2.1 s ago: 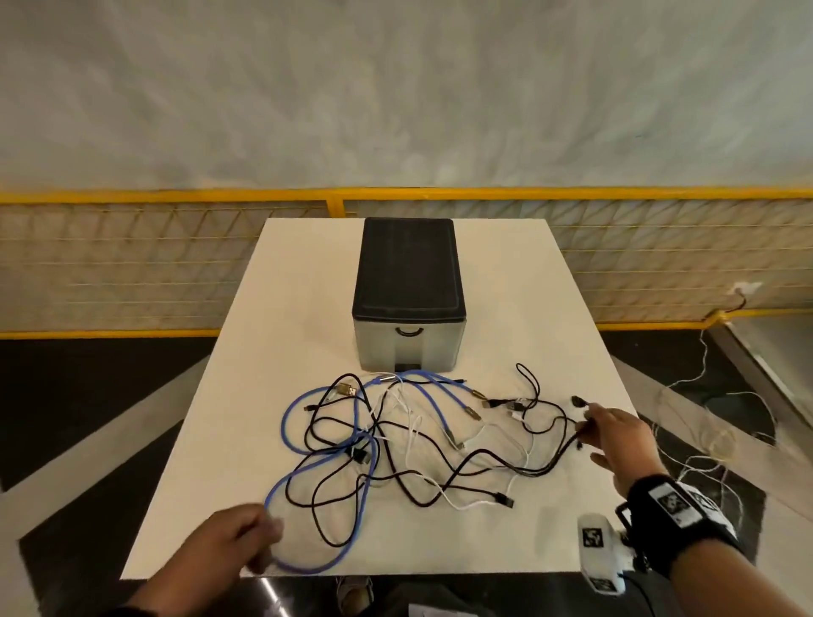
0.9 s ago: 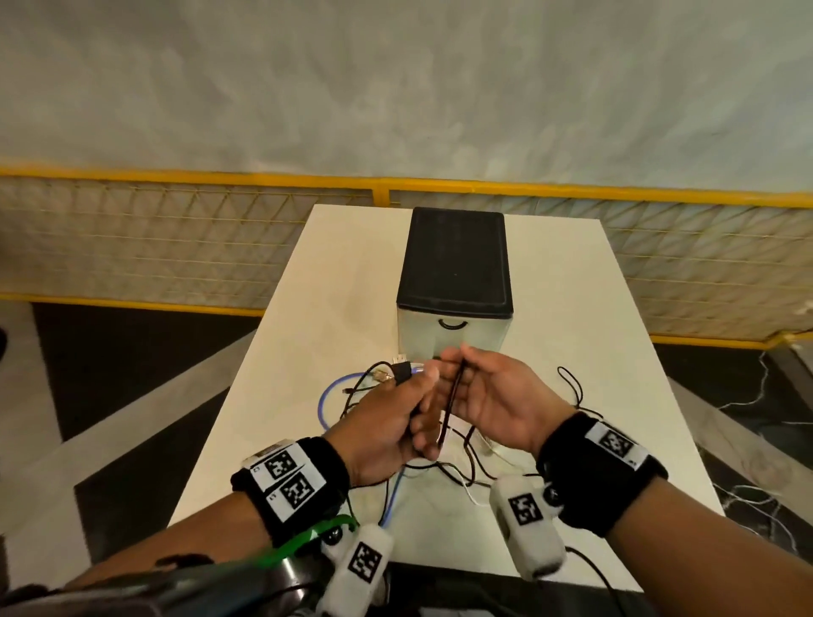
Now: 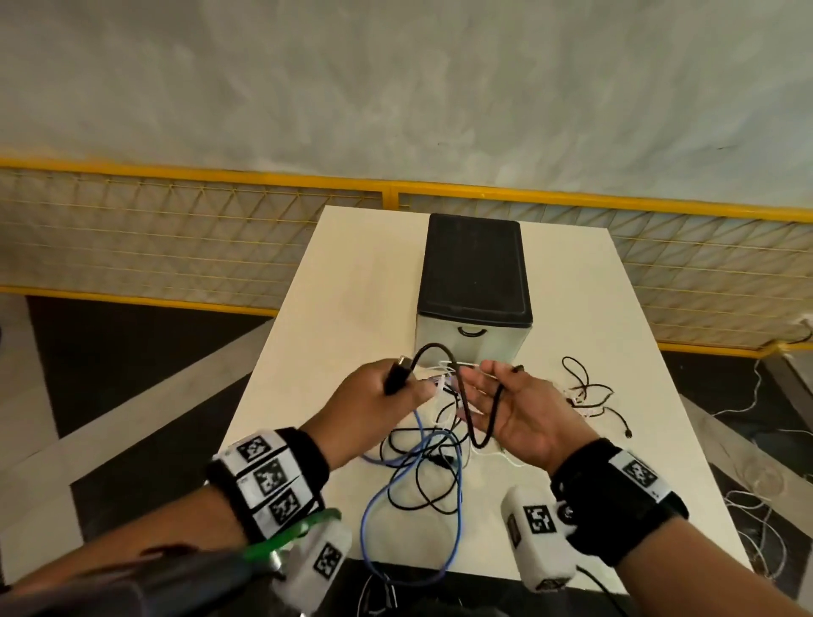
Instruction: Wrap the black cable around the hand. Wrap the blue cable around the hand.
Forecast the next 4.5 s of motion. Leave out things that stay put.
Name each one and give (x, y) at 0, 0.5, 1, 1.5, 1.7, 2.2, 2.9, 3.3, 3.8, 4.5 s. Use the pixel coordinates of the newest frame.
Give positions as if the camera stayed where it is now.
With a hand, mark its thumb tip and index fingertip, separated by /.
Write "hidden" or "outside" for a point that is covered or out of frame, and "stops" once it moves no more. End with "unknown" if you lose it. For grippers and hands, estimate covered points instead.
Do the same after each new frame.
thick black cable: (473, 433) (499, 391) (414, 492) (431, 517) (410, 526) (425, 508) (371, 461) (360, 449) (356, 419) (382, 391)
blue cable: (406, 464) (406, 464) (406, 464) (406, 464) (406, 464) (406, 464) (406, 464) (406, 464) (379, 418) (416, 383)
left hand: (430, 378)/(409, 399) (500, 418)/(502, 425) (342, 599)/(329, 593) (491, 429)/(480, 413) (481, 463)/(463, 467) (423, 491)/(397, 507) (399, 331)/(435, 346) (393, 350)/(420, 349) (387, 323)/(407, 327) (404, 274)/(425, 303)
right hand: (496, 368)/(479, 369) (493, 384)/(469, 384) (501, 364)/(485, 365) (478, 377)/(463, 383) (496, 378)/(483, 383) (490, 390)/(489, 394) (441, 532)/(457, 529) (431, 382)/(427, 370) (419, 382)/(406, 377) (444, 365)/(433, 418)

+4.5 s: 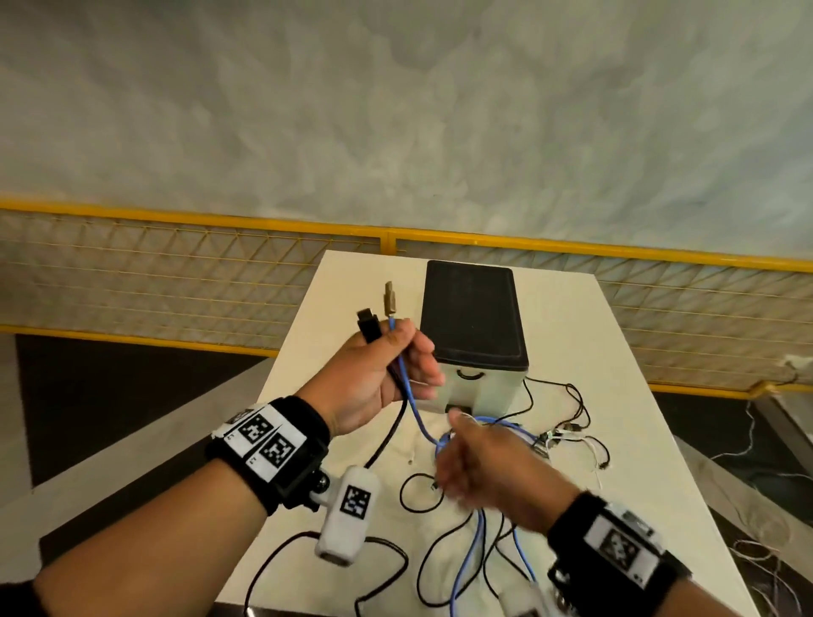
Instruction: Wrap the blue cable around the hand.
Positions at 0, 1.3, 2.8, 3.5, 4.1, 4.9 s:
thick black cable: (387, 436) (344, 600) (420, 435) (394, 513) (435, 469) (334, 562)
blue cable: (426, 430) (510, 530) (519, 583) (468, 604) (477, 592) outside
long black cable: (426, 496) (426, 496) (426, 496) (446, 465) (473, 396) (450, 457)
left hand: (408, 322)/(429, 351) (442, 567)/(431, 565) (469, 460)/(457, 471) (436, 569)/(412, 563) (470, 518)/(440, 515) (434, 456)/(406, 463)
right hand: (446, 410)/(436, 463) (501, 384)/(486, 386) (480, 435)/(457, 442) (478, 445)/(474, 445) (482, 411)/(469, 429) (463, 429)/(463, 439)

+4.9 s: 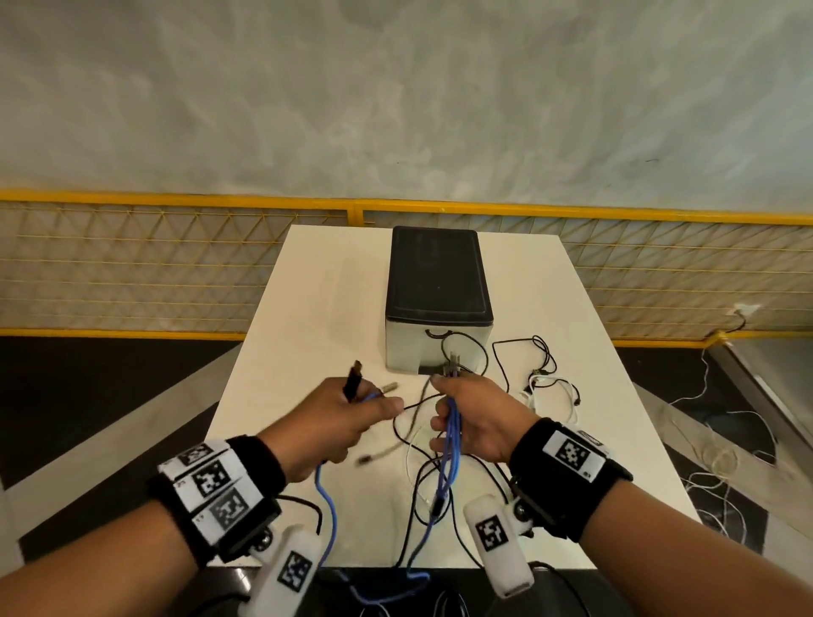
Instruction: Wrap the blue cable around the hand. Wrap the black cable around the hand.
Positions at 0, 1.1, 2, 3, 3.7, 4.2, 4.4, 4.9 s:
thick black cable: (309, 506) (307, 476) (347, 447) (349, 444) (326, 488) (399, 344) (369, 383) (301, 449)
blue cable: (438, 502) (338, 481) (361, 446) (379, 418) (311, 507) (379, 465) (356, 506) (295, 554)
long black cable: (419, 407) (443, 446) (433, 439) (428, 368) (405, 450) (428, 441) (414, 418) (413, 425)
left hand: (401, 403)/(375, 412) (346, 309)/(367, 353) (365, 319)/(399, 339) (377, 291)/(401, 302) (367, 391)/(363, 422) (443, 378)/(440, 366) (417, 430)/(402, 418) (346, 510)/(322, 484)
right hand: (430, 380)/(431, 389) (438, 575)/(434, 574) (447, 366)/(445, 377) (445, 388)/(433, 412) (438, 349)/(436, 358) (444, 335)/(419, 341) (463, 332)/(450, 338) (482, 340)/(472, 341)

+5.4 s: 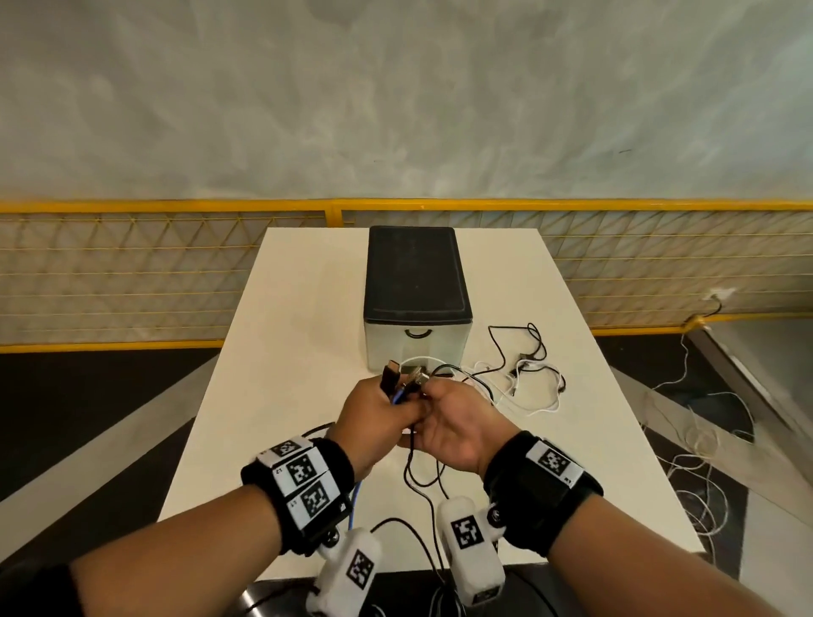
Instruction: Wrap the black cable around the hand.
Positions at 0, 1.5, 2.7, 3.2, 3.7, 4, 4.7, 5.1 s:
thick black cable: (390, 378) (346, 471) (368, 426) (304, 518) (375, 346) (398, 368) (297, 428) (339, 533)
blue cable: (354, 499) (369, 483) (380, 481) (337, 533) (342, 462) (351, 476) (335, 475) (346, 489)
long black cable: (412, 464) (445, 427) (429, 449) (416, 445) (413, 459) (417, 462) (427, 453) (448, 498)
black cable: hidden (491, 451) (415, 391) (396, 427) (397, 522) (401, 544) (397, 418) (360, 434)
left hand: (426, 407)/(428, 396) (405, 360)/(425, 403) (405, 308)/(427, 332) (387, 419)/(366, 446) (412, 339)/(409, 358) (428, 372)/(425, 387) (335, 298)/(320, 340) (378, 313)/(361, 342)
right hand: (418, 384)/(387, 386) (500, 443)/(485, 425) (453, 351)/(447, 370) (429, 331)/(418, 338) (420, 350)/(395, 355) (424, 360)/(392, 363) (430, 356)/(437, 359) (360, 467)/(356, 432)

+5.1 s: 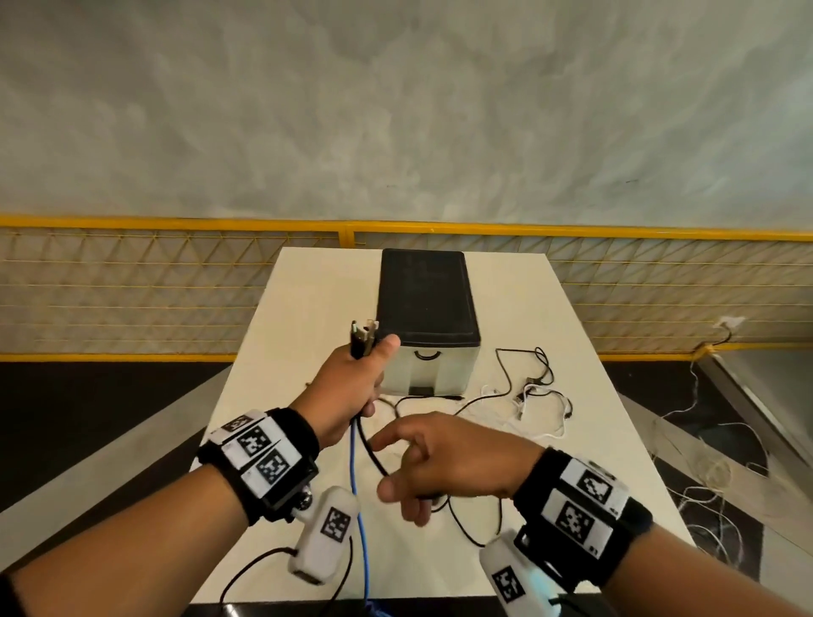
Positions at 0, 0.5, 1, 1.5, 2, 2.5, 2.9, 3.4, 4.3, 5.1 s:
thick black cable: (349, 553) (317, 475) (348, 424) (398, 400) (399, 398) (438, 324) (380, 423) (371, 470) (408, 354) (350, 444)
blue cable: (357, 509) (352, 484) (374, 457) (420, 406) (425, 409) (434, 416) (409, 428) (404, 464) (392, 453) (375, 488)
long black cable: (457, 522) (427, 440) (455, 448) (479, 403) (465, 417) (457, 444) (445, 456) (442, 454) (435, 467) (444, 468)
black cable: (372, 454) (403, 451) (413, 405) (452, 377) (445, 388) hidden hidden hidden hidden (395, 495)
thin black cable: (536, 357) (536, 357) (536, 357) (533, 347) (518, 340) (478, 346) (445, 339) (468, 354) (504, 384) (519, 386)
left hand: (393, 336)/(375, 363) (365, 316)/(369, 368) (384, 302)/(379, 349) (428, 306)/(427, 355) (452, 307)/(469, 331) (479, 310)/(492, 322) (426, 313)/(449, 319) (414, 338)/(441, 344) (438, 347)/(449, 367) (396, 335)/(421, 360)
right hand: (373, 487)/(368, 451) (440, 512)/(424, 515) (462, 564)/(455, 562) (545, 376)/(532, 368) (513, 373)/(517, 375) (471, 312)/(475, 314) (473, 332)/(459, 356) (468, 358)/(470, 357) (440, 370)/(432, 381) (472, 543)/(468, 482)

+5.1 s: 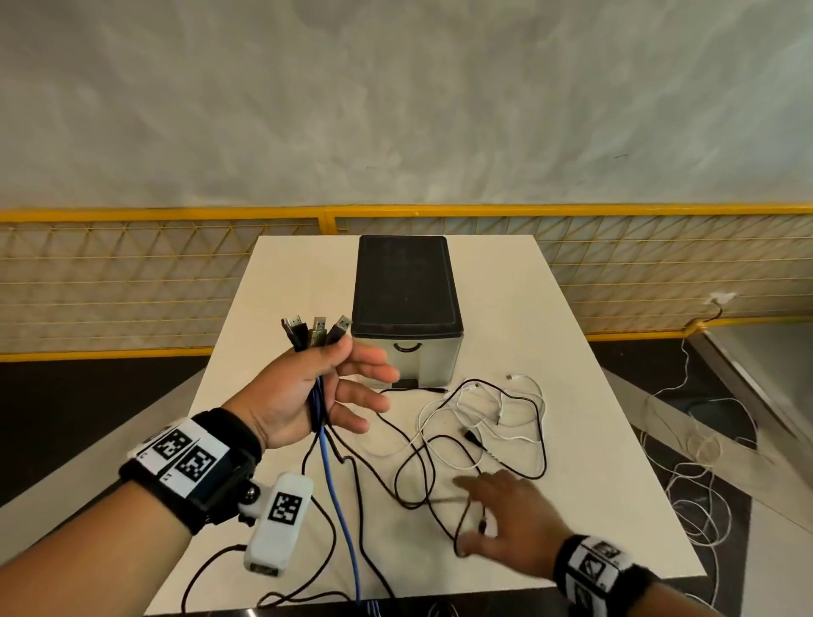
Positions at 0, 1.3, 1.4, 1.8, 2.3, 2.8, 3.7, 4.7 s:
thick black cable: (309, 455) (337, 337) (324, 335) (314, 486) (288, 451) (367, 368) (373, 379) (387, 368)
blue cable: (337, 502) (372, 457) (366, 456) (353, 510) (261, 592) (323, 481) (317, 492) (351, 491)
long black cable: (413, 477) (410, 474) (408, 472) (384, 450) (377, 442) (388, 444) (404, 482) (394, 474)
black cable: (358, 509) hidden hidden hidden (347, 535) (352, 519) (354, 526) hidden
thin black cable: (489, 388) (383, 412) (386, 410) (382, 405) (323, 504) (268, 404) (268, 404) (281, 407)
left hand: (357, 334)/(388, 358) (377, 323)/(394, 347) (363, 318)/(380, 342) (348, 339)/(346, 378) (325, 471)/(285, 494) (407, 385)/(406, 384) (416, 404)/(411, 397) (426, 395)/(425, 390)
right hand: (451, 545)/(449, 478) (397, 393)/(403, 408) (419, 388)/(429, 426) (395, 416)/(407, 445) (451, 349)/(444, 355) (407, 358)/(373, 360) (420, 373)/(391, 374) (423, 373)/(391, 371)

